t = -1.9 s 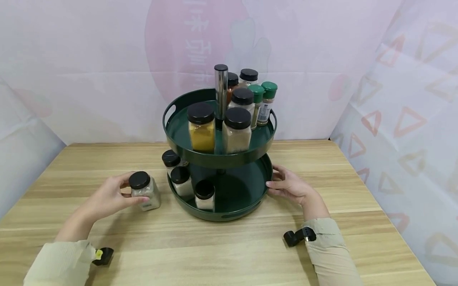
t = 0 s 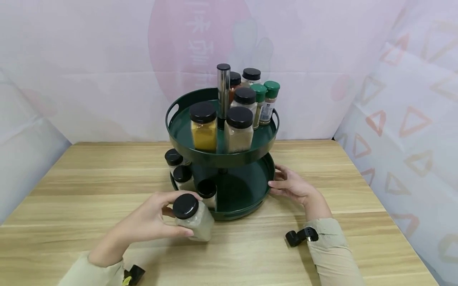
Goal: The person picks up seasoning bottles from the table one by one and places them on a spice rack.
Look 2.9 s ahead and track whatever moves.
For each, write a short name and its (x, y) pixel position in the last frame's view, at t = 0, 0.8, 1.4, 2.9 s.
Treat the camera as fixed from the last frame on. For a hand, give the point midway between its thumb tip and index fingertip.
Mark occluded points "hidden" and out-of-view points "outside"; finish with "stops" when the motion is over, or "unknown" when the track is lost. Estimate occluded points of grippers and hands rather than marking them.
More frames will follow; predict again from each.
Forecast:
black-lidded jar of pale seasoning: (193, 218) (231, 200) (241, 187) (246, 190)
left hand: (191, 214) (230, 197) (239, 186) (245, 186)

